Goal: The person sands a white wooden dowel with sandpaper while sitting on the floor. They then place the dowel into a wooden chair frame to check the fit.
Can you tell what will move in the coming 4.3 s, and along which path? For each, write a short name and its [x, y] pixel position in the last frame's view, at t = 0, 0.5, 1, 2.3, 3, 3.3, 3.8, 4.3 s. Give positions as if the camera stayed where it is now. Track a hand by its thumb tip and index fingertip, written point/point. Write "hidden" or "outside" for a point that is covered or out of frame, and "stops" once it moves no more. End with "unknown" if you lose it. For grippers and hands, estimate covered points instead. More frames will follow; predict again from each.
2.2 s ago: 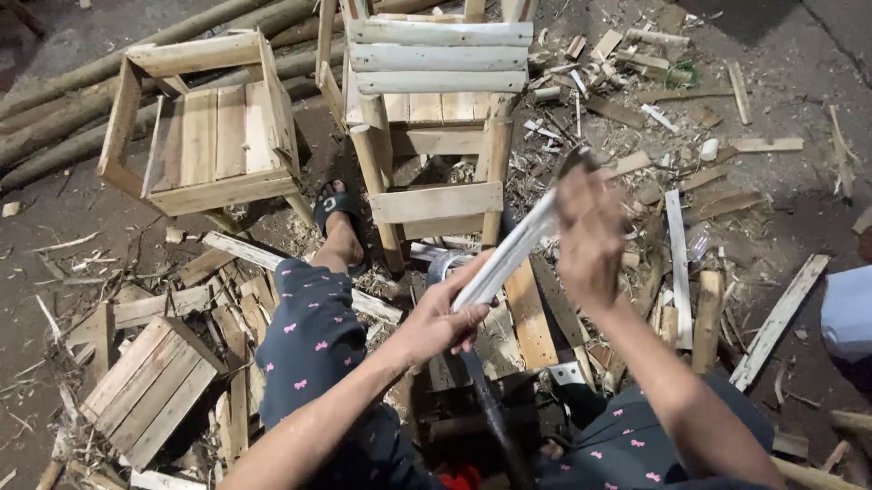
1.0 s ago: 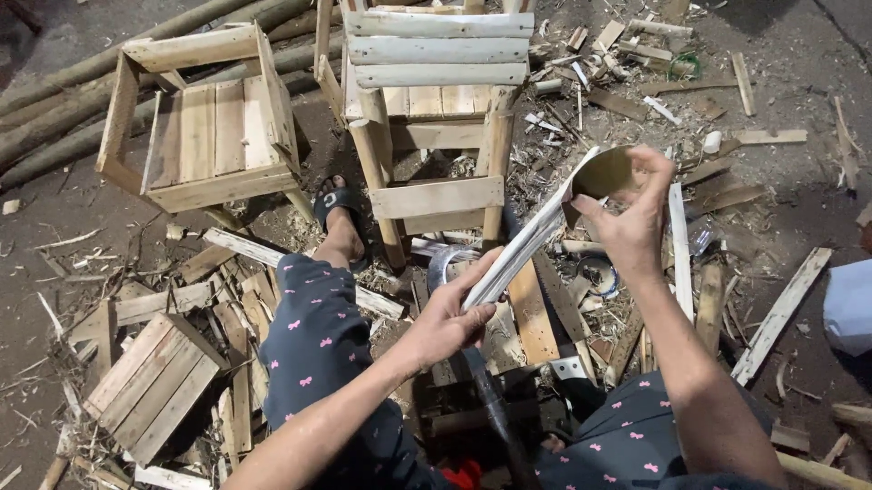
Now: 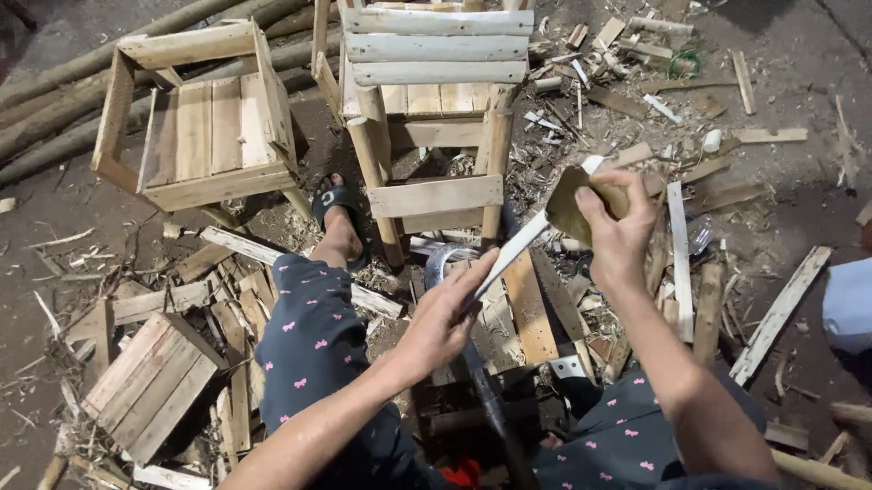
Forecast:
white wooden slat: [533, 231] [536, 243] [514, 255] [509, 257] [509, 245] [511, 238] [505, 235] [501, 235]
brown sandpaper piece: [583, 204] [614, 182] [584, 185] [573, 166] [553, 168] [561, 162] [538, 175] [517, 200]
left hand: [475, 310]/[494, 252] [488, 315]/[504, 256] [487, 319]/[495, 254] [489, 310]/[491, 249] [481, 316]/[491, 252] [470, 315]/[487, 253] [454, 312]/[482, 250] [448, 311]/[476, 246]
right hand: [576, 182]/[594, 176] [622, 180]/[622, 159] [584, 183]/[589, 165] [571, 197]/[560, 168] [557, 201]/[543, 170] [564, 194]/[550, 166] [548, 195]/[529, 185] [505, 242]/[504, 208]

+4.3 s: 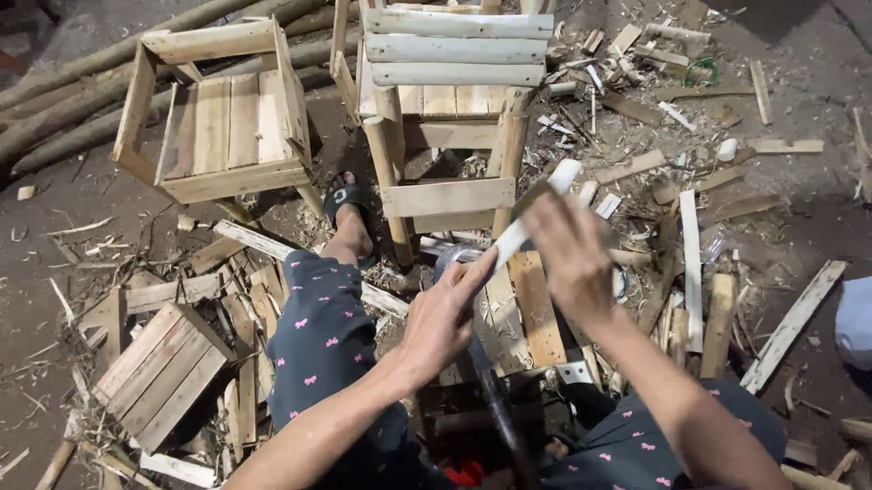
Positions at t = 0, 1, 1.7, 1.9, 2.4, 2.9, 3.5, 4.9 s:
white wooden slat: [515, 237] [512, 239] [513, 239] [511, 237] [518, 233] [526, 237] [515, 251] [520, 256]
brown sandpaper piece: [533, 201] [529, 202] [554, 178] [534, 201] [579, 165] [620, 149] [572, 167] [593, 160]
left hand: [459, 311]/[490, 247] [458, 311]/[489, 252] [459, 314]/[490, 250] [460, 312]/[490, 251] [451, 310]/[491, 254] [489, 309]/[498, 250] [497, 308]/[498, 252] [484, 290]/[499, 266]
right hand: [519, 243]/[519, 210] [546, 227]/[515, 210] [571, 206]/[546, 183] [537, 236]/[520, 212] [574, 204]/[559, 180] [612, 192]/[605, 163] [576, 208]/[558, 183] [603, 199]/[585, 167]

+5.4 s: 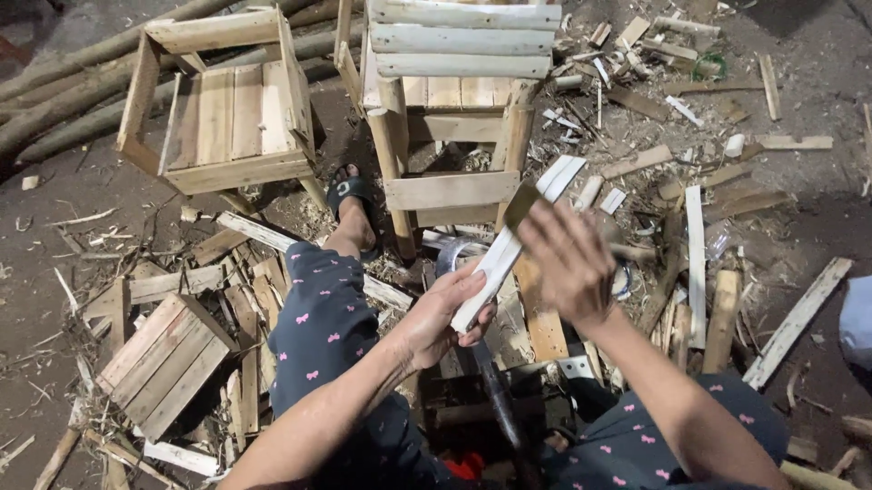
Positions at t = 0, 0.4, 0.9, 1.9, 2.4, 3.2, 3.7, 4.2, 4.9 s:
white wooden slat: [510, 245] [511, 241] [497, 245] [511, 228] [514, 255] [510, 254] [501, 237] [510, 248] [516, 248]
brown sandpaper piece: [525, 208] [584, 158] [521, 196] [490, 230] [562, 170] [549, 182] [496, 229] [560, 166] [575, 162]
left hand: [481, 266]/[495, 251] [483, 272]/[497, 254] [474, 260]/[493, 243] [493, 301]/[490, 252] [499, 309]/[496, 255] [496, 317]/[488, 258] [492, 311]/[486, 248] [493, 318]/[494, 252] [492, 318]/[496, 251]
right hand: [542, 227]/[522, 209] [591, 197]/[573, 171] [542, 232]/[514, 207] [527, 247]/[496, 240] [570, 206]/[544, 186] [547, 223]/[534, 201] [518, 247]/[493, 234] [566, 206]/[541, 187] [572, 200]/[554, 174]

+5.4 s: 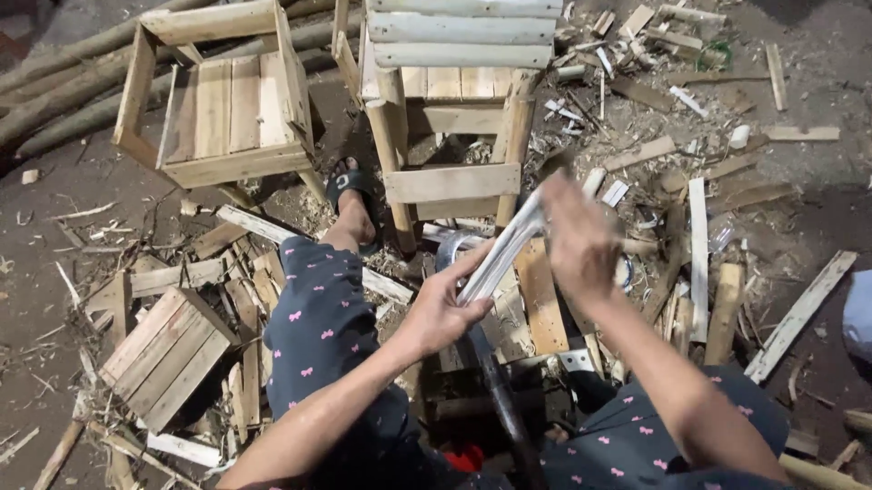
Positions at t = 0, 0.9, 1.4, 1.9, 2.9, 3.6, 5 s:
white wooden slat: [508, 241] [530, 237] [476, 244] [491, 262] [492, 255] [490, 267] [498, 289]
brown sandpaper piece: [553, 167] [617, 194] [550, 241] [513, 222] [480, 275] [512, 229] [549, 206]
left hand: [495, 313]/[497, 241] [499, 301]/[500, 256] [464, 273]/[468, 249] [474, 281]/[483, 254] [485, 322]/[480, 255] [480, 330]/[476, 255] [487, 344]/[495, 268]
right hand: [561, 212]/[540, 187] [612, 212]/[608, 205] [550, 285]/[542, 263] [524, 265]/[497, 238] [500, 298]/[481, 272] [513, 267]/[495, 255] [547, 240]/[535, 217]

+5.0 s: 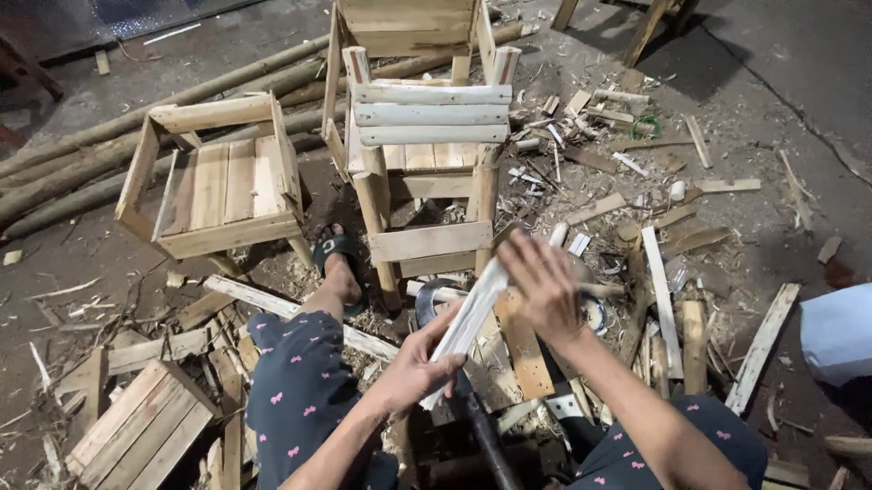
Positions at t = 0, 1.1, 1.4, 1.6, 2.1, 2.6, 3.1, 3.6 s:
white wooden slat: [469, 316] [461, 295] [462, 298] [462, 303] [473, 300] [470, 297] [467, 298] [459, 293]
brown sandpaper piece: [507, 241] [489, 249] [494, 244] [508, 224] [524, 211] [517, 211] [510, 212] [497, 229]
left hand: [463, 367]/[465, 297] [456, 345]/[454, 285] [457, 345]/[457, 284] [459, 348]/[460, 286] [459, 350]/[463, 288] [457, 351]/[464, 289] [459, 350]/[456, 288] [450, 329]/[450, 286]
right hand: [509, 271]/[495, 251] [501, 270]/[482, 249] [503, 266]/[487, 242] [512, 253]/[501, 225] [518, 241]/[507, 214] [520, 240]/[510, 214] [509, 246]/[491, 219] [505, 249]/[494, 226]

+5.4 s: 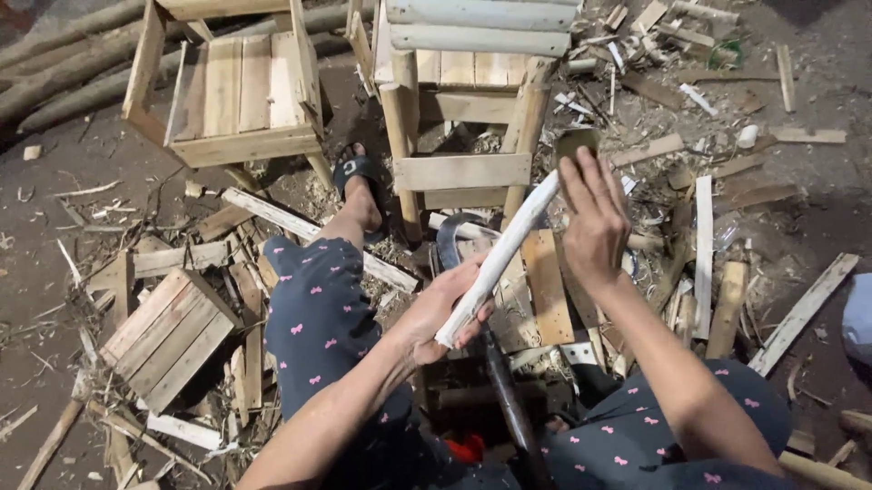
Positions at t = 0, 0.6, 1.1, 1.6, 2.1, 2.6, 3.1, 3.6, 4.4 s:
white wooden slat: [503, 250] [507, 250] [528, 252] [534, 238] [533, 238] [536, 245] [522, 245] [493, 242] [494, 233]
brown sandpaper piece: [576, 148] [595, 203] [591, 206] [613, 188] [608, 195] [602, 197] [616, 195] [510, 201] [468, 262]
left hand: [474, 266]/[497, 248] [476, 268]/[497, 244] [493, 285]/[508, 252] [503, 288]/[515, 250] [505, 292]/[514, 254] [509, 294]/[518, 258] [488, 272]/[505, 243] [464, 252]/[482, 239] [439, 236]/[464, 247]
right hand: [551, 202]/[557, 165] [605, 197]/[614, 156] [599, 187]/[591, 195] [584, 201]/[596, 186] [582, 200]/[586, 196] [594, 193]/[591, 198] [613, 192]/[616, 173] [510, 236]/[494, 223] [488, 289]/[469, 273]

